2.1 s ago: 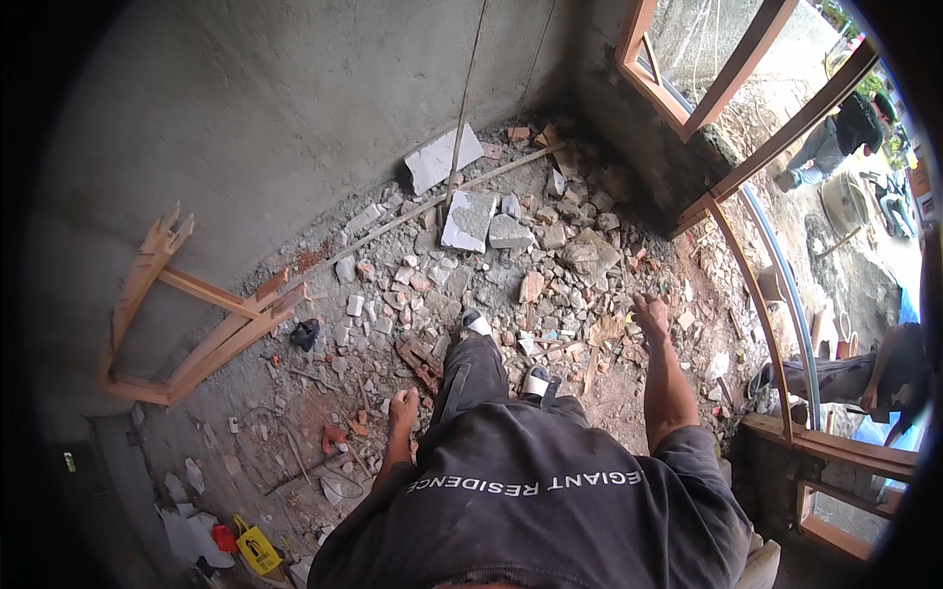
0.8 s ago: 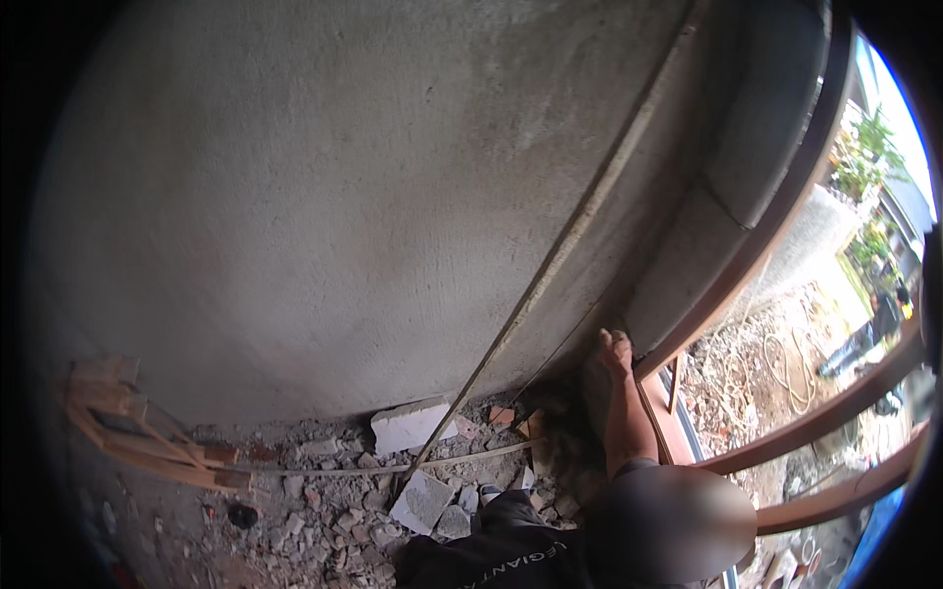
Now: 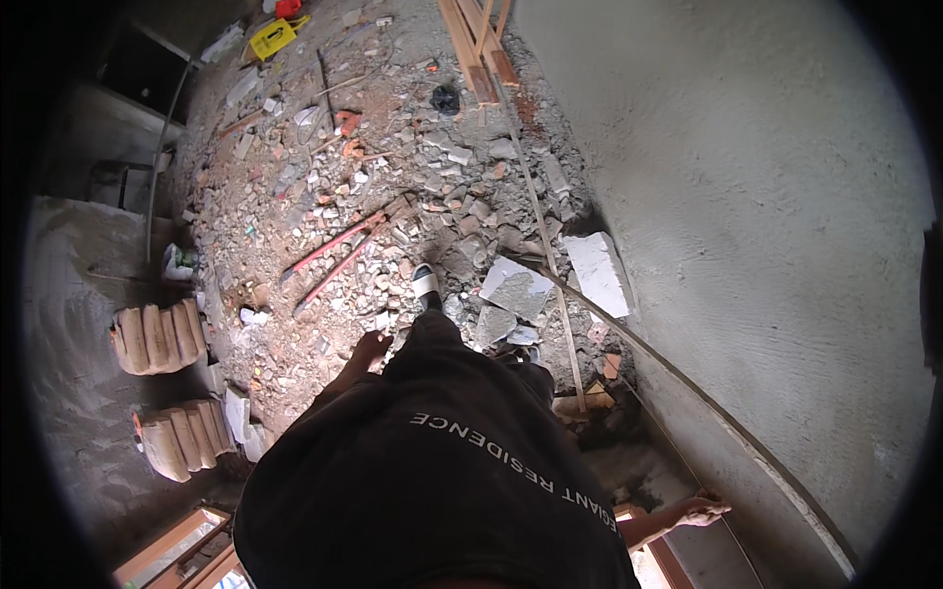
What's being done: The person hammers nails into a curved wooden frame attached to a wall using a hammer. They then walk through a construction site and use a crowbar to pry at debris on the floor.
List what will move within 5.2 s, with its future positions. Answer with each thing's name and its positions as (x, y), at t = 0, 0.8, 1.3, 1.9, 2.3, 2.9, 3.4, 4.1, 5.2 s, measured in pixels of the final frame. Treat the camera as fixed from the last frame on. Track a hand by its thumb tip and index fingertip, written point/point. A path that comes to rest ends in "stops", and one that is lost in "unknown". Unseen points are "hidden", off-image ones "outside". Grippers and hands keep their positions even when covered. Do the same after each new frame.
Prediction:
long thin steel rod: (722, 517) (647, 107) outside (445, 0) (416, 15) (372, 48) (373, 108) hidden hidden
left hand: (394, 339)/(383, 344) (302, 304)/(301, 314) (316, 282)/(315, 285) (283, 150)/(279, 160) (286, 99)/(285, 99) (325, 55)/(321, 61) (317, 50)/(312, 54) (309, 83)/(306, 85) (321, 90)/(325, 91)
right hand: (732, 506)/(716, 494) (723, 96)/(692, 118) outside outside (436, 12)/(434, 26) (382, 66)/(380, 72) (373, 116)/(368, 120) (323, 206)/(320, 216) (335, 131)/(333, 141)

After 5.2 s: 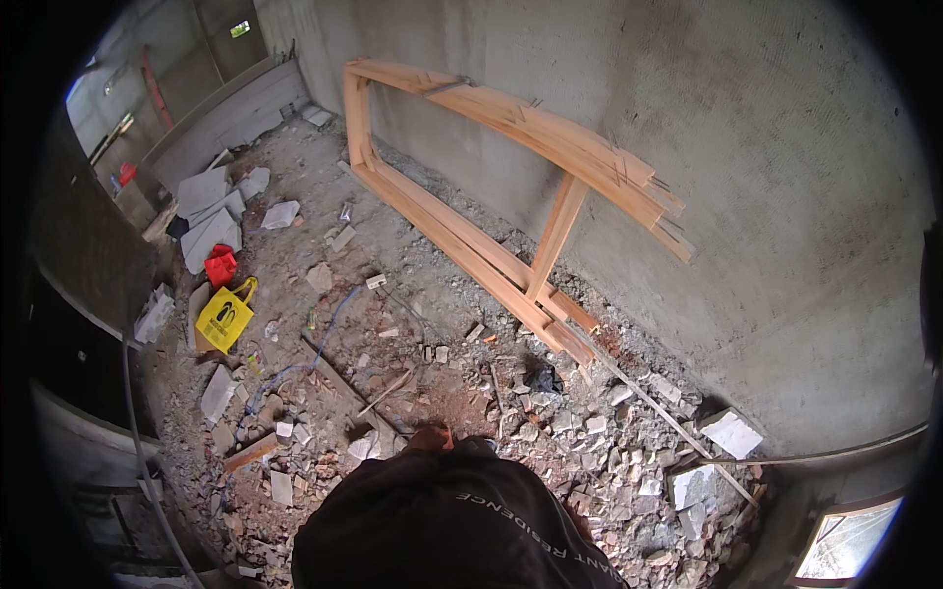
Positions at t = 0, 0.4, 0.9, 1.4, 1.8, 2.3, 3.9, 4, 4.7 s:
long thin steel rod: hidden hidden hidden (544, 422) (552, 433) (542, 432) (540, 444) (539, 443) (525, 434)
red-handled bolt cutters: (547, 547) (547, 547) (547, 547) (547, 547) (547, 547) (546, 538) (539, 528) (539, 527) (554, 523)
left hand: (444, 445)/(444, 441) (451, 428)/(441, 429) (441, 458)/(435, 456) (462, 479)/(448, 474) (554, 443)/(550, 439) (547, 444)/(551, 437) (575, 477)/(571, 471) (574, 477)/(570, 471) (571, 477)/(563, 471)
right hand: (571, 504)/(565, 512) (547, 502)/(543, 505) (508, 556)/(509, 565) (501, 560)/(499, 569) (558, 556)/(562, 563) (542, 557)/(547, 565) (507, 560)/(518, 563) (508, 560)/(519, 563) (536, 559)/(543, 559)

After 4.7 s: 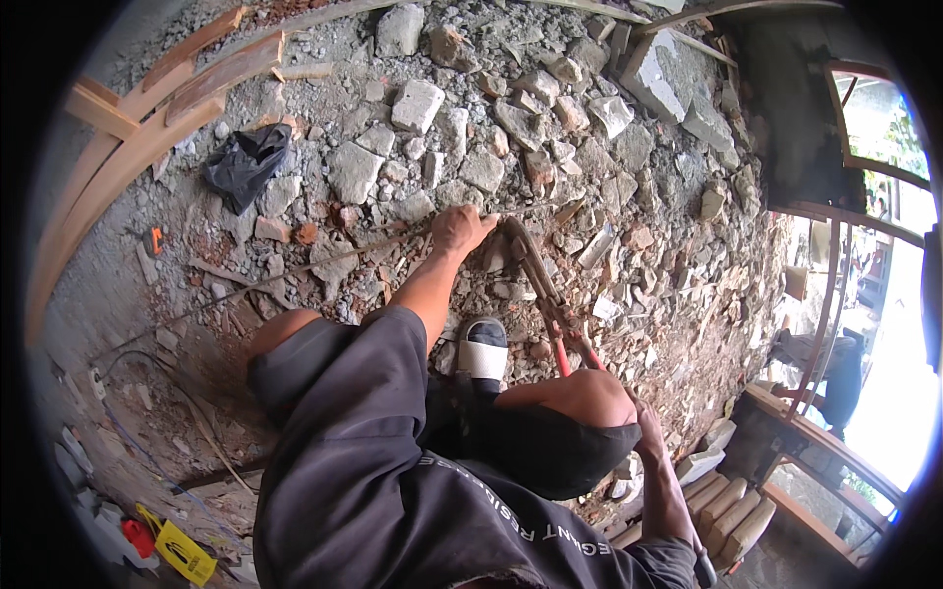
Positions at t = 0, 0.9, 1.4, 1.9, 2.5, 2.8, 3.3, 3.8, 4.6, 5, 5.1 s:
long thin steel rod: (346, 255) (334, 260) (335, 261) (340, 261) (329, 256) (329, 256) (329, 256) (329, 256) (329, 256) (311, 258) (309, 252)
red-handled bolt cutters: (570, 331) (599, 324) (588, 312) (577, 314) (586, 340) (621, 393) (600, 410) (546, 388) (517, 336) (550, 327) (551, 320)
left hand: (498, 218)/(473, 220) (506, 211)/(481, 225) (509, 214)/(484, 224) (491, 222)/(482, 227) (464, 269)/(452, 261) (619, 433)/(592, 426) (631, 437)/(603, 441) (584, 432)/(567, 433) (515, 372)/(497, 357) (394, 213)/(387, 205) (396, 213)/(388, 203)
right hand: (614, 414)/(620, 397) (662, 392)/(679, 378) (654, 379)/(673, 366) (632, 382)/(651, 369) (682, 506)/(704, 473) (713, 570)/(726, 556) (667, 549)/(675, 543) (616, 514)/(622, 511) (582, 469)/(589, 467) (615, 458)/(623, 459) (627, 463)/(636, 465)

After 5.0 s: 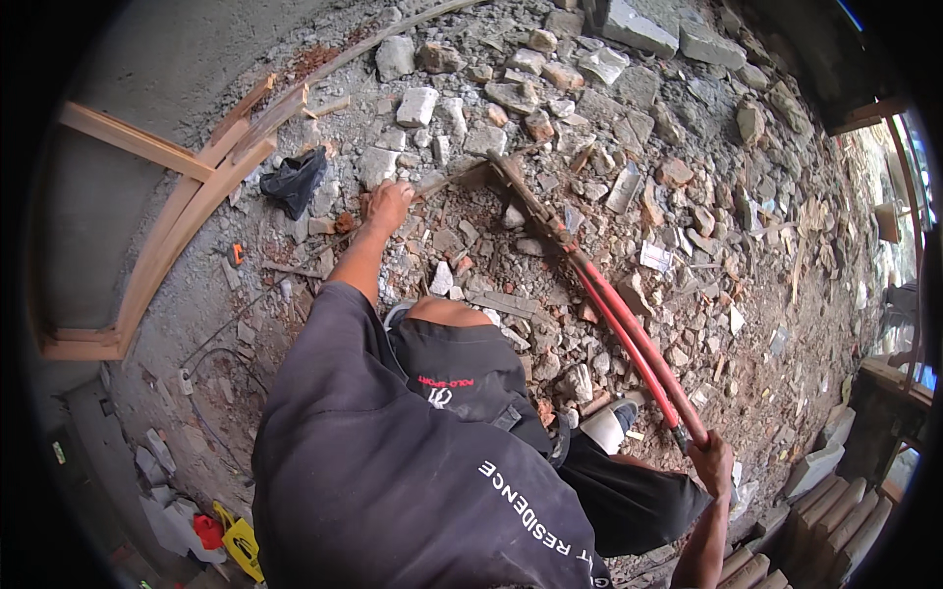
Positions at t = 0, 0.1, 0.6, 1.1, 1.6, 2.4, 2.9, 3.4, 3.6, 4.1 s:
long thin steel rod: (346, 237) (347, 235) (350, 229) (350, 229) (365, 242) (381, 233) stops
red-handled bolt cutters: (601, 292) (600, 282) (607, 245) (592, 257) (611, 273) (619, 292) (619, 295) (621, 293) (620, 292) (607, 265)
left hand: (413, 192)/(409, 189) (418, 194)/(413, 190) (430, 190)/(426, 192) (426, 189)/(422, 195) (465, 195)/(460, 205) (512, 178)/(508, 179) (507, 177)/(506, 185) (509, 184)/(508, 189) (510, 186)/(509, 188) (511, 197)/(510, 202)
right hand: (695, 444)/(705, 446) (708, 449)/(720, 451) (805, 446)/(822, 449) (737, 425)/(744, 416) (766, 452)/(779, 433) (736, 464)/(754, 442) (734, 466)/(752, 439) (737, 465)/(753, 436) (737, 463)/(754, 434) (795, 427)/(804, 378)

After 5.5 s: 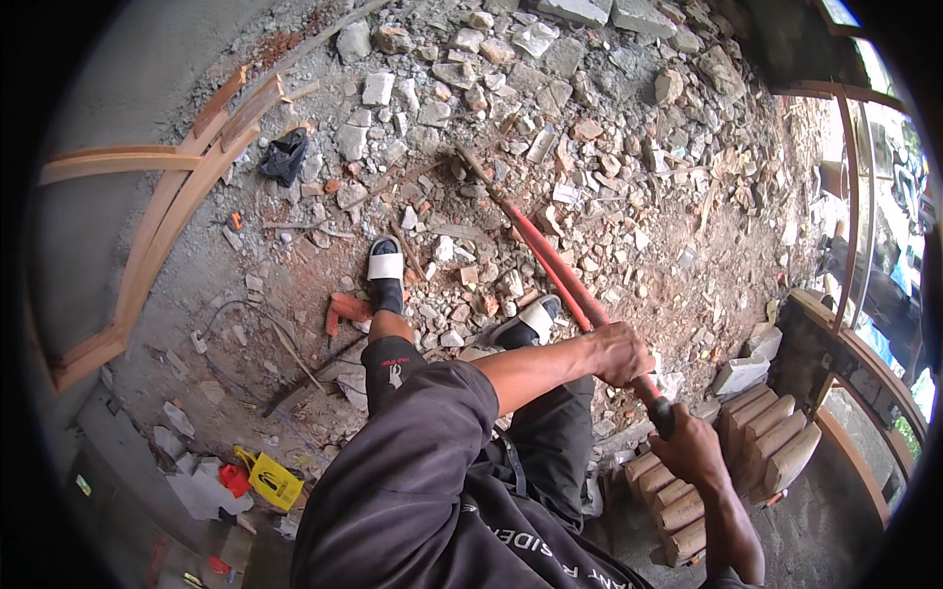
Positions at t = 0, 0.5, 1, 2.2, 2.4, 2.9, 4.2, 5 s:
long thin steel rod: (351, 208) (351, 208) (351, 208) (348, 200) (354, 185) (351, 183) (368, 202) (360, 194)
red-handled bolt cutters: (553, 265) (541, 272) (505, 243) (517, 207) (515, 203) (517, 203) (548, 275) (541, 262)
left hand: (631, 384)/(634, 367) (609, 383)/(605, 380) (574, 343)/(572, 341) (405, 170)/(404, 167) (414, 150)/(411, 149) (412, 142)/(412, 145) (469, 167)/(458, 168) (459, 143)/(459, 145)
right hand: (655, 442)/(675, 420) (621, 424)/(631, 418) (584, 366)/(590, 366) (566, 315)/(581, 318) (560, 316)/(574, 320) (562, 311)/(574, 306) (597, 364)/(606, 366) (581, 329)/(598, 328)

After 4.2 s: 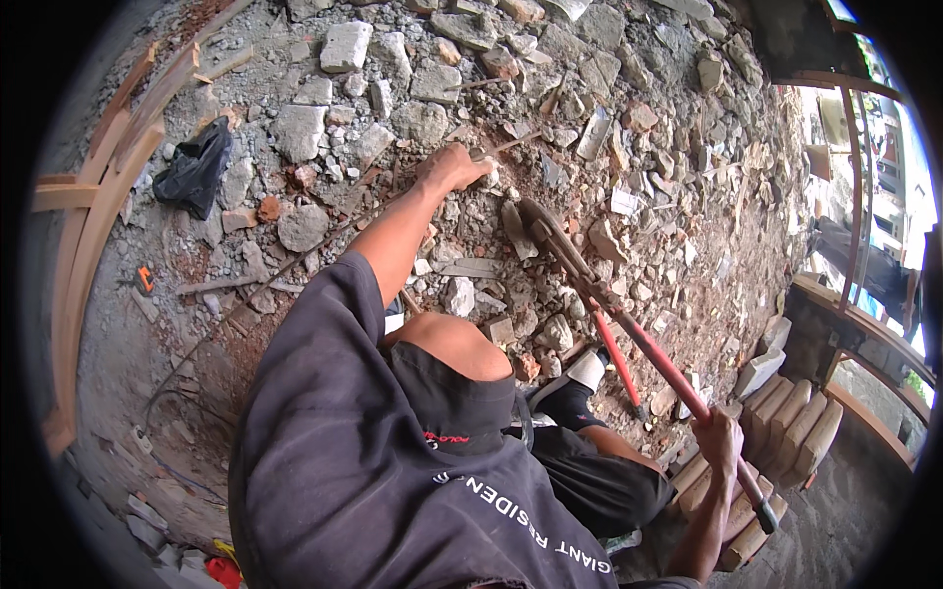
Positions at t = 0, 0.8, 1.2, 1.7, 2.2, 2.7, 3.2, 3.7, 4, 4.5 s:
long thin steel rod: (332, 239) (320, 224) (288, 201) (319, 216) (328, 224) (331, 230) (337, 237) (335, 243) (320, 259) (320, 259)
red-handled bolt cutters: (611, 317) (618, 304) (615, 256) (604, 241) (607, 248) (610, 249) (610, 252) (606, 272) (609, 266) (683, 339)
left hand: (484, 170)/(464, 174) (481, 129)/(474, 134) (419, 113)/(413, 122) (460, 130)/(454, 130) (483, 135)/(475, 139) (485, 142)/(484, 139) (490, 153)/(491, 149) (491, 162)/(492, 166) (495, 139)/(488, 134) (731, 442)/(741, 420)
right hand: (700, 422)/(710, 421) (694, 389)/(713, 383) (712, 356)/(734, 345) (727, 336)/(746, 319) (722, 342)/(741, 329) (720, 343)/(741, 332) (721, 343)/(741, 329) (696, 361)/(716, 353) (722, 397)/(740, 355) (775, 521)/(787, 506)

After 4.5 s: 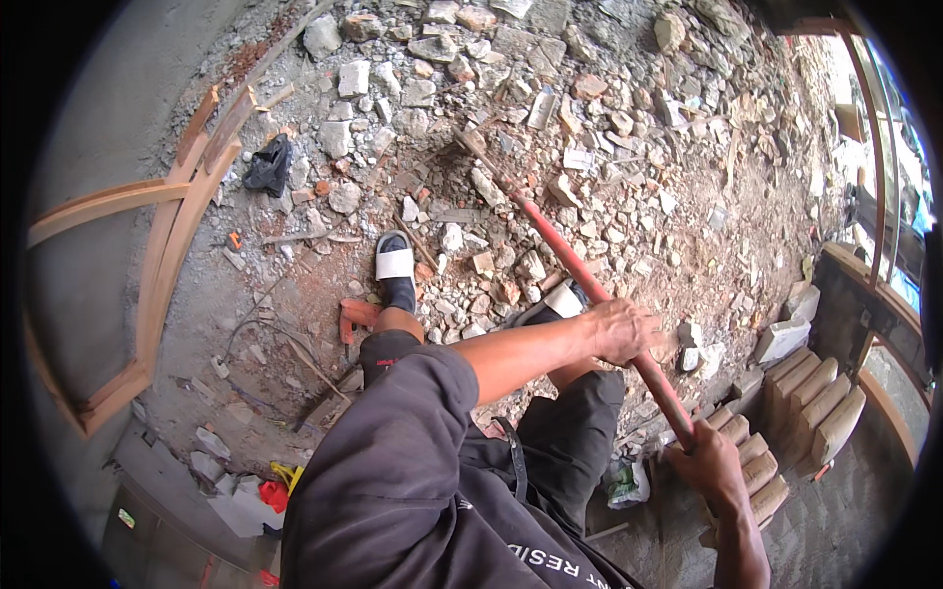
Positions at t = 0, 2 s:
red-handled bolt cutters: (567, 256) (550, 208)
left hand: (630, 357)/(643, 338) (397, 167)/(393, 166)
right hand: (672, 453)/(693, 445) (630, 314)/(645, 316)

